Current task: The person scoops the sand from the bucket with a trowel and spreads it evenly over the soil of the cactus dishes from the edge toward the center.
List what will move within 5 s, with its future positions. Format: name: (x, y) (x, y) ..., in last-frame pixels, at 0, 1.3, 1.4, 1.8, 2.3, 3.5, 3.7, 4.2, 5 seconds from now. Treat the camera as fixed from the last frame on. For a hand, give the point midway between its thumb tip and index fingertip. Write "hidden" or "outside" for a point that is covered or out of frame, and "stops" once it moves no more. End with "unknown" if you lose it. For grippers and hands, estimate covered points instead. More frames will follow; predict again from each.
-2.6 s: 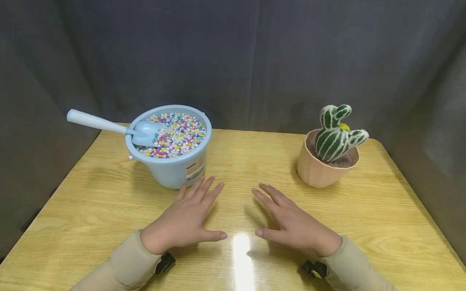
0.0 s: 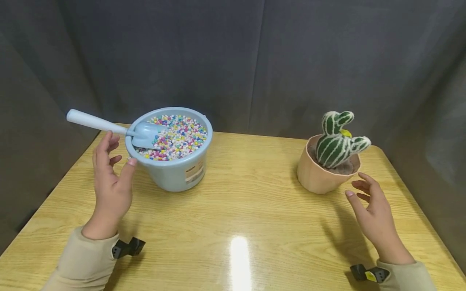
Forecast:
light blue plastic trowel: (122, 130) (122, 130) (122, 130) (122, 132) hidden (140, 130) stops
left hand: (131, 145) (105, 126) (104, 125) (94, 120) unknown
right hand: (346, 179) (344, 160) (344, 159) (339, 156) (336, 159) (333, 159) stops

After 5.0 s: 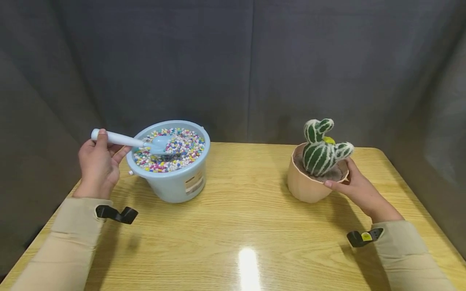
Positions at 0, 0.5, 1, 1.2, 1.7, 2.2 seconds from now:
light blue plastic trowel: (138, 143) (138, 140) (149, 138) (153, 135) (181, 132) (203, 133)
peach pot with cactus: (317, 167) (317, 167) (313, 169) (310, 169) stops
left hand: (115, 131) (112, 130) (120, 126) (123, 124) (151, 118) (175, 117)

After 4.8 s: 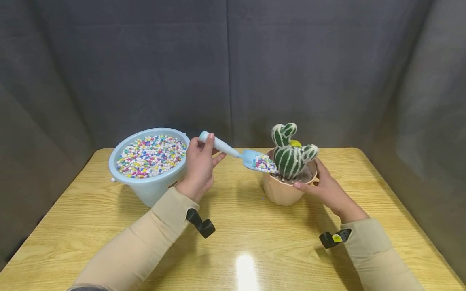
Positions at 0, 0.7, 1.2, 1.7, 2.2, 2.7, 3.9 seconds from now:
left hand: (214, 136) (215, 136) (216, 135) (218, 134) stops

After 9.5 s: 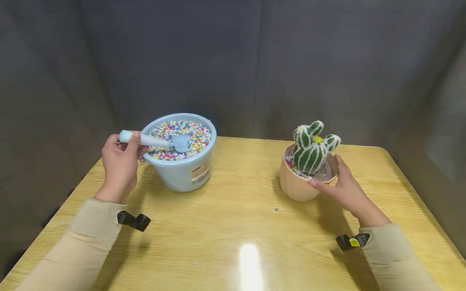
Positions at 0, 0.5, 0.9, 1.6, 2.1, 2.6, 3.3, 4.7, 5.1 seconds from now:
light blue plastic trowel: (162, 142) (161, 143) (160, 141) (154, 139) (154, 135) (160, 134) (175, 132) (232, 135) (241, 141)
left hand: (142, 134) (138, 133) (135, 132) (127, 131) (125, 130) (132, 129) (146, 126) (203, 124) (214, 128)

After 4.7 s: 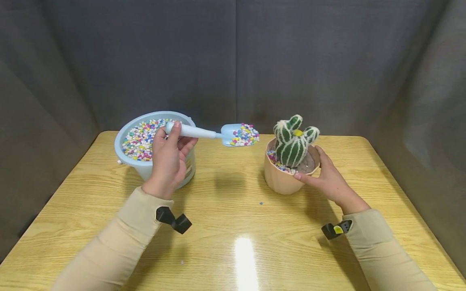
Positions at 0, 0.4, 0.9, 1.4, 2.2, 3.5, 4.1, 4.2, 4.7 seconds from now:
light blue plastic trowel: (213, 134) (224, 139) (231, 142) (234, 143) (236, 142) (236, 141) (237, 140) stops
left hand: (183, 124) (195, 127) (205, 130) (208, 131) (212, 130) (213, 129) (216, 126) stops

